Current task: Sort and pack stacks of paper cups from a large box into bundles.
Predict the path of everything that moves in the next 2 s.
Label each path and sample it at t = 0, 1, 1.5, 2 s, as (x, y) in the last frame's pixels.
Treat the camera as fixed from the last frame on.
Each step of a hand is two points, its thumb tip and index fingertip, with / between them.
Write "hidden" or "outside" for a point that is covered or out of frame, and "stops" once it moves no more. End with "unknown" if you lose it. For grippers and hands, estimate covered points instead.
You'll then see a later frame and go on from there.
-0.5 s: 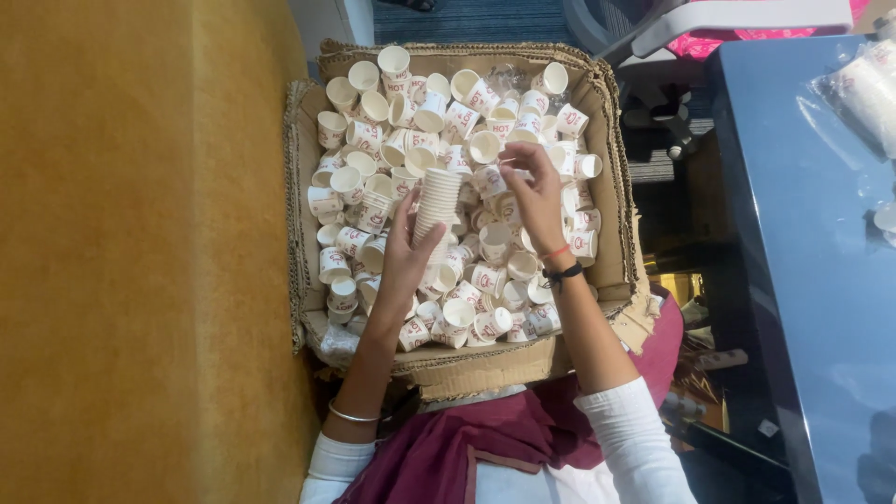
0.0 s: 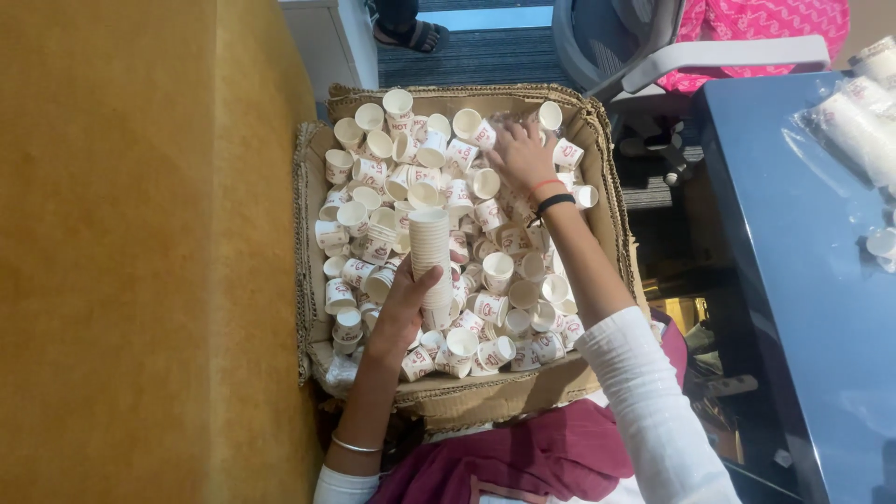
clear plastic sleeve bag: (507, 123) (526, 199) (518, 193) (515, 193)
left hand: (440, 269)/(451, 257) (432, 253)/(429, 234) (428, 268)/(448, 230) (428, 270)/(451, 228)
right hand: (489, 151)/(496, 131) (584, 175)/(585, 173) (582, 177)/(583, 177) (578, 180)/(580, 180)

